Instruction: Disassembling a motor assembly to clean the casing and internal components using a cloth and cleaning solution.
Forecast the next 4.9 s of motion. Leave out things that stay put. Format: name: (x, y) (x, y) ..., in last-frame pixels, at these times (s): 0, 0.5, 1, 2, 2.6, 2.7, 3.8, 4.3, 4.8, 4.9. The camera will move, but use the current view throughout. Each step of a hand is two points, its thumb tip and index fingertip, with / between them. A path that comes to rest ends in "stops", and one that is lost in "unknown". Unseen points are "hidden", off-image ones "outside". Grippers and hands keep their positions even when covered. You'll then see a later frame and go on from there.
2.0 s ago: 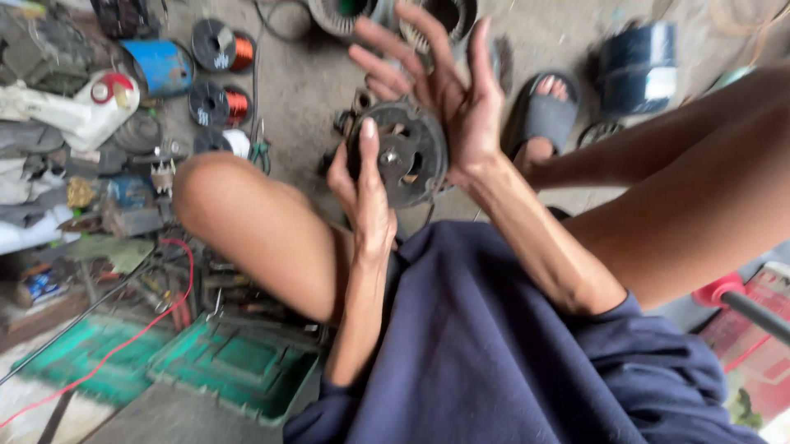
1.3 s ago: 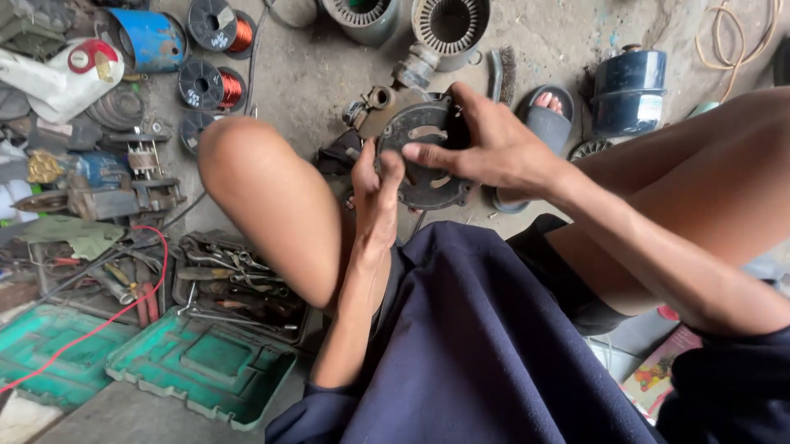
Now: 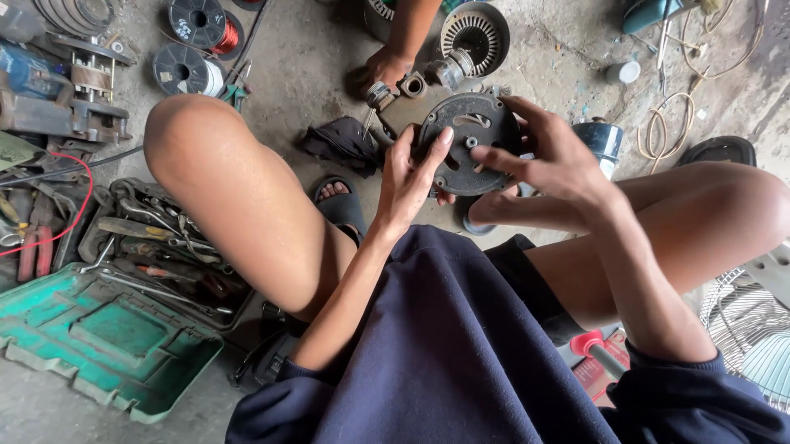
metal pump motor assembly with rotor and round end cover: (451, 130) (451, 131) (452, 127) (466, 131) (453, 136) (458, 135) (501, 199) (479, 192) (475, 185) (482, 182)
left hand: (452, 134)/(447, 149) (446, 139)/(440, 156) (357, 115)/(357, 126) (407, 83)/(383, 78) (411, 82)/(414, 64) (397, 81)/(415, 58) (348, 75)/(369, 77) (345, 68)/(346, 89) (343, 60)/(337, 82) (345, 58)/(344, 81)
right hand: (483, 150)/(499, 104) (528, 112)/(530, 128) (499, 184)/(494, 124) (495, 142)/(489, 140) (494, 157)/(507, 131) (493, 152)/(514, 120) (416, 134)/(448, 168) unknown

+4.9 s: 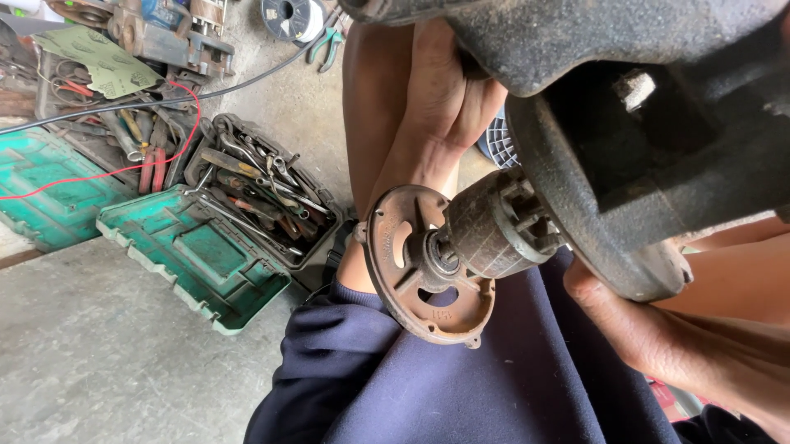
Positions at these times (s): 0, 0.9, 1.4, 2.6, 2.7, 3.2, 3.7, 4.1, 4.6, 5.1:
metal pump motor assembly with rotor and round end cover: (592, 160) (599, 146) (571, 110) (549, 101) (533, 99) (529, 109) (540, 122) (544, 117) (542, 122) (549, 127)
left hand: (480, 7)/(474, 33) (482, 10)/(488, 4) outside (425, 46)/(463, 58) (429, 57)/(452, 86) (419, 81)/(418, 82) (524, 194)/(479, 133) (516, 183)/(476, 167) (501, 213)/(480, 204) (494, 211)/(484, 208)
right hand: (620, 248)/(639, 229) (613, 251)/(604, 216) (652, 99)/(648, 46) (588, 141)/(617, 48) (578, 136)/(599, 52) (538, 126)/(561, 56) (565, 163)/(593, 100) (557, 161)/(593, 98) (581, 151)/(603, 144) (518, 211)/(523, 203)

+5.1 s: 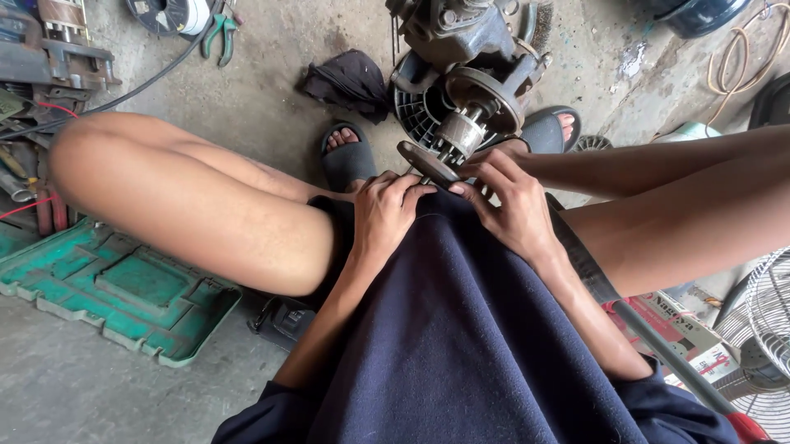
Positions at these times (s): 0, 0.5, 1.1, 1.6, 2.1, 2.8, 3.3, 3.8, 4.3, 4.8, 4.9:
metal pump motor assembly with rotor and round end cover: (473, 84) (476, 76) (476, 77) (465, 76) (457, 72) (467, 74) (469, 79) (467, 96) (463, 104) (466, 111) (465, 113)
left hand: (431, 185)/(421, 183) (440, 185)/(402, 156) (411, 151)/(415, 136) (457, 147)/(418, 143) (466, 178)/(396, 120) (420, 171)/(382, 72) (405, 155)/(363, 73) (400, 144)/(365, 75) (409, 135)/(363, 70) (407, 165)/(415, 112) (401, 159)/(406, 118)
right hand: (452, 185)/(457, 175) (499, 190)/(504, 169) (452, 197)/(473, 189) (543, 132)/(496, 135) (445, 90)/(512, 4) (455, 97)/(520, 71) (449, 118)/(513, 81) (505, 81)/(524, 83) (505, 112)/(514, 103) (501, 103)/(511, 97) (494, 95)/(511, 93)

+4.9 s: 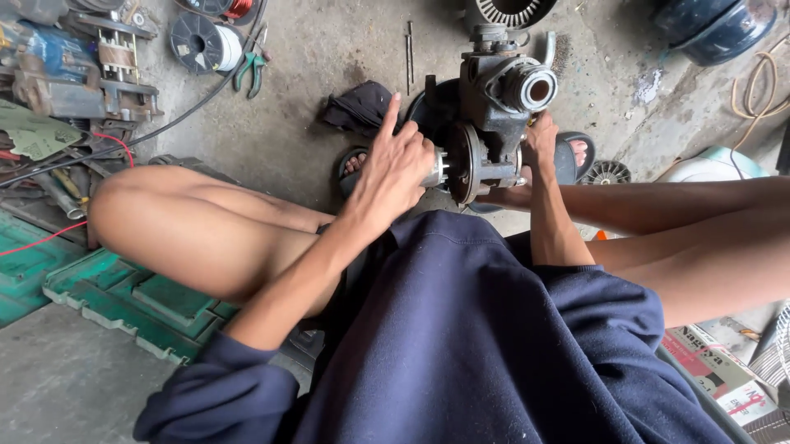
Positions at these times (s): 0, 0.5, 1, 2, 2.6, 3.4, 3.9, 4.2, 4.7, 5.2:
metal pump motor assembly with rotor and round end cover: (484, 133) (486, 122) (488, 112) (493, 113) (490, 110) (496, 108) (494, 111) (503, 106) (472, 112) (476, 106)
left hand: (414, 183)/(419, 145) (428, 185)/(420, 155) (400, 120)/(395, 87) (360, 130)/(370, 134) (365, 131)/(376, 124) (372, 137)/(363, 179) (365, 130)/(371, 166) (359, 132)/(357, 167) (366, 132)/(374, 105) (381, 133)/(394, 125)
right hand: (518, 111)/(536, 109) (520, 103)/(535, 108) (533, 113)/(541, 103) (531, 105)/(541, 105) (534, 105)/(544, 105) (539, 104)/(548, 107) (534, 104)/(546, 106) (536, 102)/(545, 104) (648, 54)/(635, 57) (400, 210)/(397, 111)

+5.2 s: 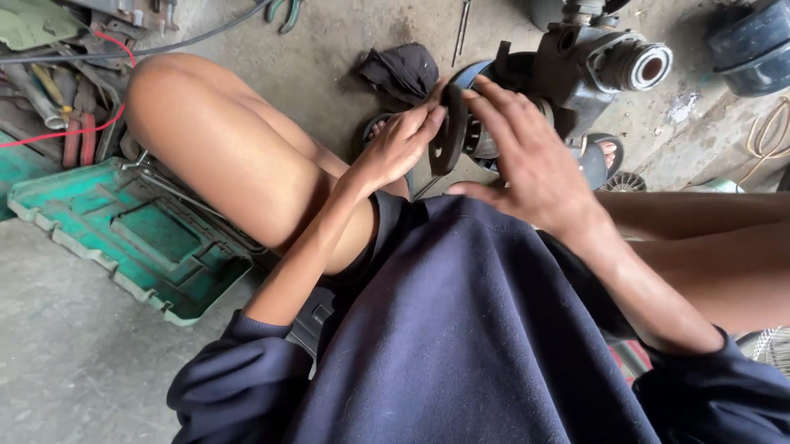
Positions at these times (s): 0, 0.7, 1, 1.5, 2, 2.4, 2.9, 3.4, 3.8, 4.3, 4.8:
metal pump motor assembly with rotor and round end cover: (549, 101) (560, 97) (558, 97) (542, 100) (539, 96) (545, 98) (545, 102) (547, 103) (531, 112) (523, 113) (530, 111)
left hand: (440, 112)/(448, 108) (414, 157)/(428, 147) (414, 140)/(442, 114) (454, 168)/(441, 97) (451, 164)/(431, 84) (449, 166)/(440, 76) (444, 83)/(405, 136) (415, 133)/(418, 119) (408, 131)/(416, 112) (412, 120)/(414, 112) (416, 110)/(417, 118)
right hand: (450, 192)/(474, 89) (444, 162)/(466, 112) (442, 168)/(468, 111) (454, 172)/(455, 114) (460, 156)/(455, 104) (460, 149)/(458, 107) (453, 147)/(460, 131) (463, 141)/(475, 114) (550, 98)/(557, 90) (676, 59)/(670, 71) (567, 142)/(565, 132)

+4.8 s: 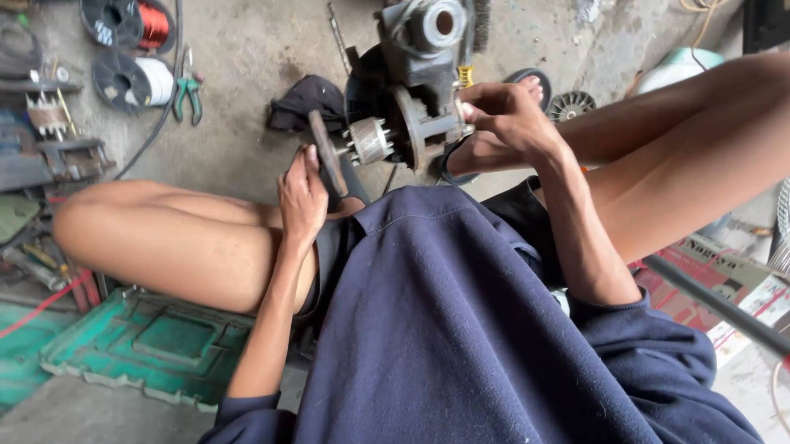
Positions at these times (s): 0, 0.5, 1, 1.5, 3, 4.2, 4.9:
metal pump motor assembly with rotor and round end cover: (413, 101) (411, 86) (375, 112) (394, 116) (411, 98) (422, 90) (436, 74)
left hand: (312, 153)/(323, 156) (316, 161)/(319, 162) (297, 175)/(313, 175) (281, 205)/(295, 189) (317, 174)/(329, 179) (333, 147)/(345, 157) (356, 125)/(353, 123)
right hand: (461, 112)/(457, 101) (480, 93)/(474, 97) (542, 39)/(524, 34) (504, 67)/(496, 96) (470, 99)/(472, 104) (436, 160)/(458, 104) (447, 133)/(487, 101)

